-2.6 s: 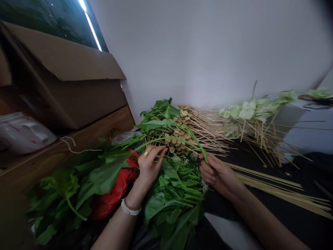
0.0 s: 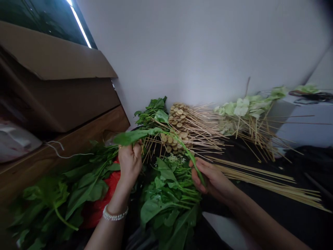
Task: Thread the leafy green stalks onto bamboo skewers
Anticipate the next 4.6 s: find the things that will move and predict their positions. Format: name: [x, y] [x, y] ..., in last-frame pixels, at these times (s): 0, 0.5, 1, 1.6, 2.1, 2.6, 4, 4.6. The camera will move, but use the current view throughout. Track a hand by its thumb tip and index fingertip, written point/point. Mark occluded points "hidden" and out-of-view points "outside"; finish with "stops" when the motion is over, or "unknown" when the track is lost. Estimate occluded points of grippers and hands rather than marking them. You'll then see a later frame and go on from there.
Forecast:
leafy green stalk: [176, 138] [176, 142] [171, 147] [173, 151] [177, 143] [173, 147] [174, 167] hidden
left hand: [137, 144]/[143, 145] [154, 147]/[154, 146] [162, 151]/[164, 144] [164, 155]/[169, 149] [128, 143]/[134, 144] [163, 156]/[170, 149] [181, 170]/[183, 161] [182, 167]/[188, 166]
right hand: [194, 162]/[191, 167] [196, 160]/[191, 167] [193, 166]/[187, 175] [192, 171]/[188, 178] [196, 164]/[191, 171] [193, 164]/[194, 174] [200, 155]/[196, 160] [200, 157]/[198, 162]

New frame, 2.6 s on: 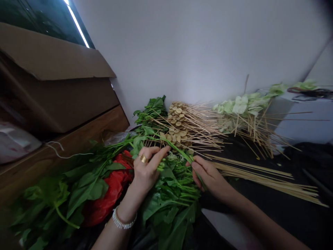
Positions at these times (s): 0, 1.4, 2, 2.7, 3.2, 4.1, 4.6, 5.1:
leafy green stalk: [172, 146] [173, 166] hidden hidden hidden hidden hidden hidden
short green stem piece: hidden hidden outside outside outside [182, 159] [114, 230] hidden
left hand: [161, 155]/[168, 148] [180, 169]/[181, 159] [180, 165]/[186, 164] outside outside [185, 164]/[185, 164] [119, 214]/[124, 208] [96, 234]/[108, 218]
right hand: [191, 163]/[192, 172] [199, 153]/[194, 158] [199, 155]/[197, 161] [197, 156]/[192, 160] [197, 158]/[193, 162] [190, 171]/[189, 149] [189, 177]/[181, 160] [162, 191]/[158, 166]

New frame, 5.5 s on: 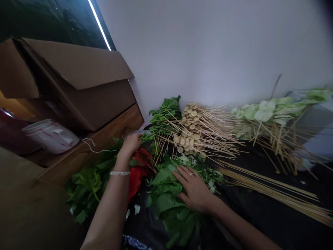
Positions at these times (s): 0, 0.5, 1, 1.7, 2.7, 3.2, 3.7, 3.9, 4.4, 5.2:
branched leafy green stalk: [139, 141] [135, 138] [167, 150] [188, 131] [182, 136] [185, 135] [189, 133] [188, 134] [188, 137] [182, 139]
left hand: [143, 140]/[145, 138] [140, 128]/[145, 122] [200, 168]/[204, 162] [175, 166]/[181, 160] [171, 159]/[173, 157] unknown
right hand: [179, 195]/[174, 173] [176, 195]/[173, 171] [199, 168]/[197, 151] [210, 158]/[209, 164] [208, 162]/[204, 166] [209, 159]/[204, 163] [208, 161]/[204, 168] [205, 163]/[204, 173] [205, 165]/[204, 172] [204, 166]/[202, 172]

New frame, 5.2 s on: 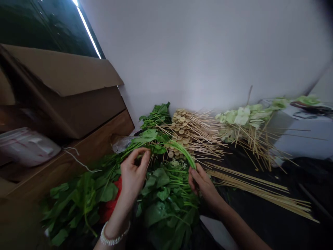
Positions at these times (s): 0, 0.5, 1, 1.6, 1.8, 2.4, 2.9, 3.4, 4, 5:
branched leafy green stalk: [171, 144] [165, 153] [164, 160] [167, 159] [178, 167] [182, 171] [182, 141] [177, 141] [175, 145] [183, 152]
left hand: [148, 152]/[150, 152] [152, 152]/[155, 149] [147, 155]/[150, 155] [135, 146]/[140, 145] [178, 168]/[181, 164] [185, 171]/[183, 171] [122, 137]/[131, 136] [154, 150]/[154, 147] [157, 149]/[158, 149] [176, 159]/[183, 154]
right hand: [191, 169]/[190, 175] [188, 173]/[187, 178] [186, 175]/[184, 178] [187, 172]/[186, 180] [186, 173]/[186, 181] [186, 175]/[187, 182] [200, 162]/[194, 168] [198, 163]/[192, 170] [195, 165]/[191, 174] [193, 167]/[188, 179]

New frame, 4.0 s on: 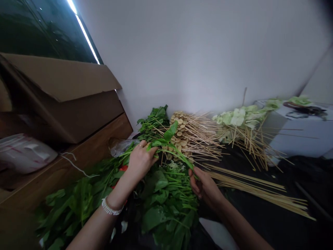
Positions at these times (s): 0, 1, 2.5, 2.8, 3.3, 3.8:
branched leafy green stalk: [173, 148] [180, 155] [175, 151] [177, 173] [180, 176] [168, 173]
left hand: [155, 152]/[156, 152] [174, 161]/[181, 157] [167, 169]/[170, 164] [175, 170]/[182, 162] [178, 175]/[177, 175] [171, 169]/[167, 175]
right hand: [193, 167]/[189, 176] [191, 169]/[186, 182] [187, 172]/[187, 183] [184, 179]/[189, 187] [186, 182]/[180, 177] [174, 173]/[174, 181]

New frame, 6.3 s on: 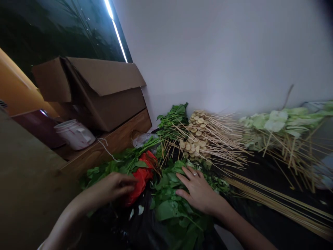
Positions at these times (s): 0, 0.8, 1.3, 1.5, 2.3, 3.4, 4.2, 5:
large-leafed green stalk: hidden [140, 139] [175, 144] [176, 157] [190, 139] [183, 143] [179, 143] [184, 147]
right hand: [176, 191]/[176, 175] [180, 185]/[179, 171] [196, 157]/[187, 160] [192, 166]/[190, 178] [195, 158]/[190, 166] [191, 161]/[187, 172] [188, 166]/[187, 176] [187, 167]/[191, 175]

